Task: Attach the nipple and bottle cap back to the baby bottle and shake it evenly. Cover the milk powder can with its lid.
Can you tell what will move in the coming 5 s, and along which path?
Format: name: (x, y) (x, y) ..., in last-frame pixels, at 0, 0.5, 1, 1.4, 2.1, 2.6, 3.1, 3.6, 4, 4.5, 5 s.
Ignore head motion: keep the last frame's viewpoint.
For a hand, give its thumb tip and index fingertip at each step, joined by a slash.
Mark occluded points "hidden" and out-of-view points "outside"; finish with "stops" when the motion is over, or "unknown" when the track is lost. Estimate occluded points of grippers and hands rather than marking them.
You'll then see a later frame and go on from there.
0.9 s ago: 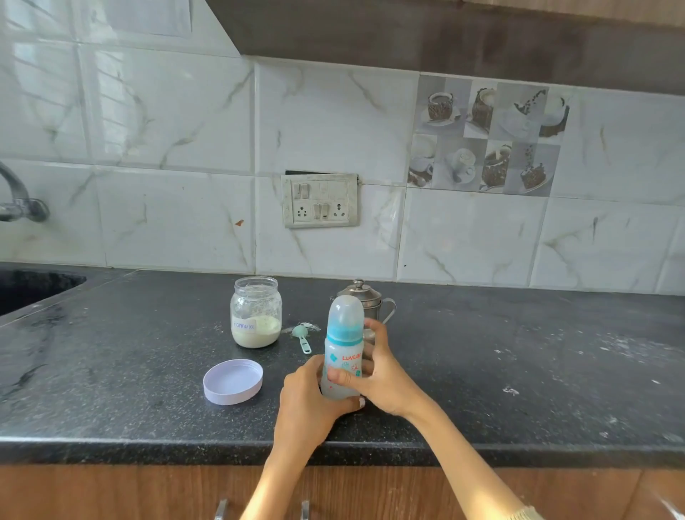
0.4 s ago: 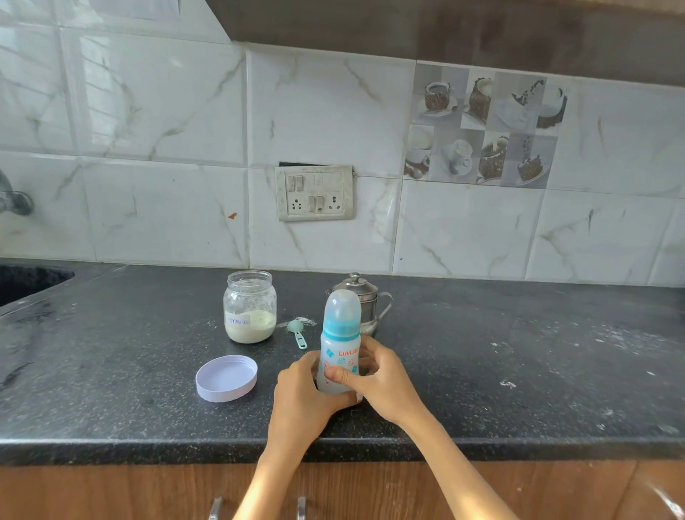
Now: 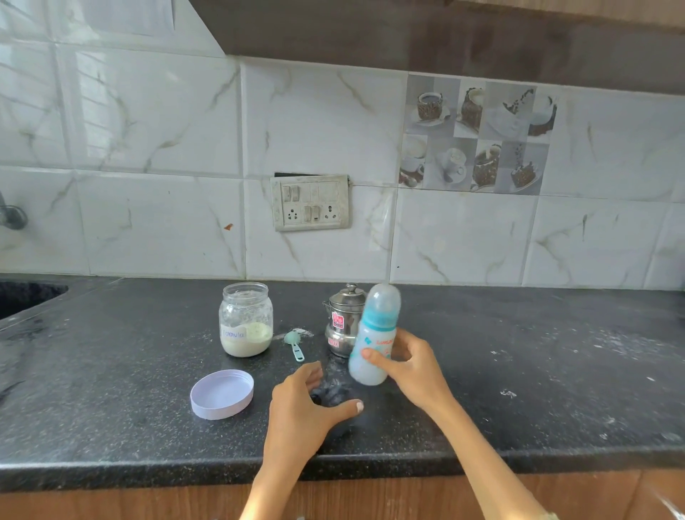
baby bottle with teal collar and clear cap: (376, 335) (418, 315) stops
pale lavender round jar lid: (223, 393) (223, 393) (223, 393) (223, 393) (233, 374) (253, 317) (259, 276) (241, 284) (241, 285) (245, 286) (247, 290)
left hand: (363, 406)/(317, 355) (367, 407)/(324, 360) (368, 409)/(326, 362) (351, 386)/(319, 347) (254, 371)/(209, 374) (231, 294)/(253, 321) (273, 317)/(202, 302) (274, 320)/(232, 309) (269, 320)/(231, 309) stops
right hand: (363, 352)/(368, 330) (411, 327)/(414, 311) (409, 332)/(416, 314) (330, 358)/(352, 318) (238, 383)/(261, 341) (230, 338)/(261, 287) (238, 282)/(252, 264) (224, 296)/(236, 267) (232, 299)/(235, 271) (231, 299)/(241, 280) (219, 290)/(254, 280)

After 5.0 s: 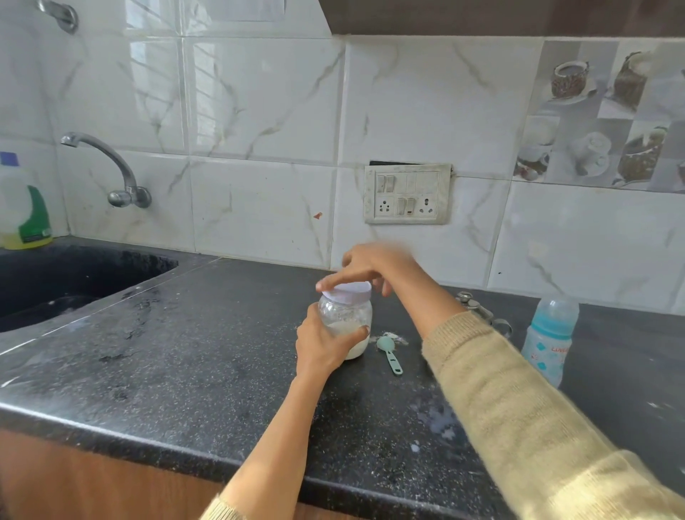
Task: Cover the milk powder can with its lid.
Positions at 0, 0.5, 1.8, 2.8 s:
right hand: (320, 287)/(352, 277) (345, 307)/(319, 289) (322, 299)/(342, 280) (330, 302)/(324, 278)

